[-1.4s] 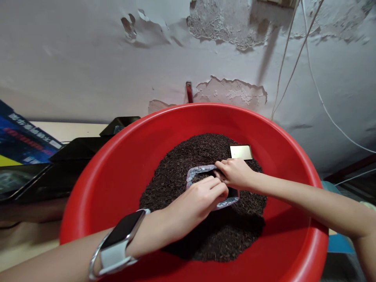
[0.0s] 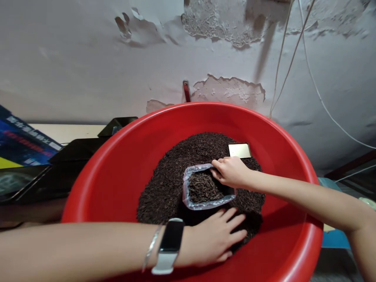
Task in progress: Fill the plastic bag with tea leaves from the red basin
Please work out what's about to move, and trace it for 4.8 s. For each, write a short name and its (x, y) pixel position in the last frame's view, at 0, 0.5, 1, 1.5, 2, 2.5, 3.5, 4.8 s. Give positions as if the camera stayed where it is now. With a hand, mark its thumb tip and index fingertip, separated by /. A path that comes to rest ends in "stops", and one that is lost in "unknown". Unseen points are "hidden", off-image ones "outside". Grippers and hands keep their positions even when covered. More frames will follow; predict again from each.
dark red tea tin: (209, 192) (209, 191) (208, 191) (211, 198) (209, 190) (209, 192) (217, 202) (208, 181)
clear plastic bag: (208, 187) (208, 186) (208, 186) (212, 194) (208, 186) (209, 186) (221, 196) (208, 174)
left hand: (235, 256)/(249, 234) (236, 251)/(250, 231) (206, 241)/(218, 237) (209, 176)/(224, 167) (216, 253)/(238, 228) (194, 256)/(228, 232) (216, 177)/(230, 173) (201, 150)/(203, 151)
right hand: (212, 170)/(215, 168) (213, 170)/(216, 168) (212, 170)/(215, 167) (216, 173)/(216, 169) (215, 171)/(216, 168) (216, 172)/(217, 169) (220, 171)/(219, 170) (215, 171)/(219, 173)

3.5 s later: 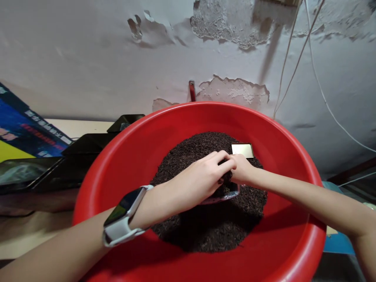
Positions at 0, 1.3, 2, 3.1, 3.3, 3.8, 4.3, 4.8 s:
dark red tea tin: (220, 199) (212, 178) (214, 177) (206, 178) (212, 178) stops
clear plastic bag: (223, 193) (212, 171) (214, 172) (209, 169) (211, 172) stops
left hand: (221, 174)/(234, 170) (206, 148)/(208, 149) (202, 163)/(211, 167) (199, 159)/(204, 159) (199, 160)/(207, 161) (198, 159)/(207, 159) (196, 164)/(208, 160) (195, 163)/(209, 158)
right hand: (224, 170)/(222, 168) (219, 169)/(222, 171) (221, 248)/(202, 224) (212, 185)/(208, 183) (219, 163)/(217, 157) (231, 249)/(203, 233) (235, 246)/(213, 224) (239, 248)/(225, 228)

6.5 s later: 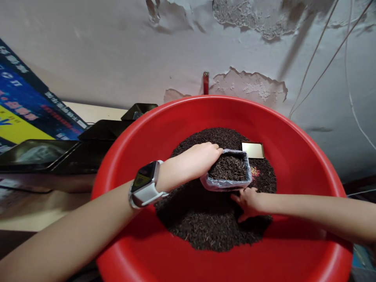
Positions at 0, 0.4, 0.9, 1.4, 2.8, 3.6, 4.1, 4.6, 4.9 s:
clear plastic bag: (227, 170) (227, 170) (228, 167) (223, 172) (229, 166) (236, 160) (231, 161) (229, 159) (233, 152)
left hand: (210, 161)/(222, 156) (212, 159)/(222, 156) (209, 170)/(221, 156) (209, 163)/(222, 155) (226, 153)/(215, 155) (212, 130)/(205, 133) unknown
right hand: (240, 226)/(231, 195) (243, 231)/(239, 208) (214, 205)/(216, 201) (232, 153)/(231, 148) (239, 152)/(242, 152) (259, 138)/(259, 137) (252, 141)/(250, 140) (245, 142)/(244, 139) (273, 120)/(274, 122)

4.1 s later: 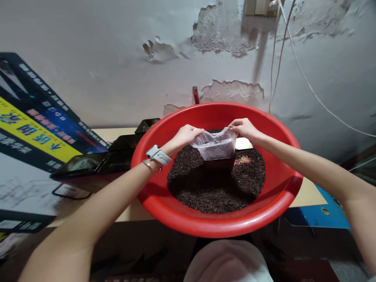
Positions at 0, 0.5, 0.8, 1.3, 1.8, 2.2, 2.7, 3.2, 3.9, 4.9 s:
clear plastic bag: (216, 145) (215, 144) (217, 139) (217, 139) (219, 141) (218, 139) (218, 139) (218, 139) (218, 139) (223, 150)
right hand: (231, 131)/(229, 130) (227, 133)/(226, 131) (241, 113)/(244, 115) (245, 121)/(244, 116) (237, 156)/(237, 162) (239, 212)/(223, 197) (231, 203)/(229, 196) (220, 161)/(225, 159) (222, 130)/(217, 130) (227, 145)/(211, 140)

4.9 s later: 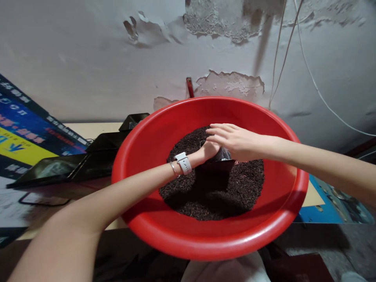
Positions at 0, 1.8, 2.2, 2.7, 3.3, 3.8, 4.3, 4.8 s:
rectangular tin lid: hidden (241, 142) (235, 125) (219, 127) (214, 120) (213, 125) (221, 147) (223, 151)
right hand: (227, 147)/(209, 142) (235, 143)/(234, 140) (235, 125)/(238, 125) (224, 124)/(220, 127) (227, 111)/(221, 117) (227, 104)/(223, 119) (223, 141)/(239, 148) (227, 147)/(232, 146)

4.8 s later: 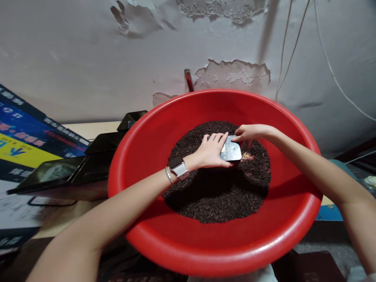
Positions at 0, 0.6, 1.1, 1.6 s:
rectangular tin lid: (227, 149) (227, 149) (226, 149) (216, 148)
left hand: (232, 166)/(228, 133) (231, 167)/(233, 136) (231, 167)/(233, 135) (206, 135)/(199, 140)
right hand: (230, 145)/(236, 144) (234, 143)/(238, 142) (230, 145)/(236, 142) (230, 166)/(216, 131)

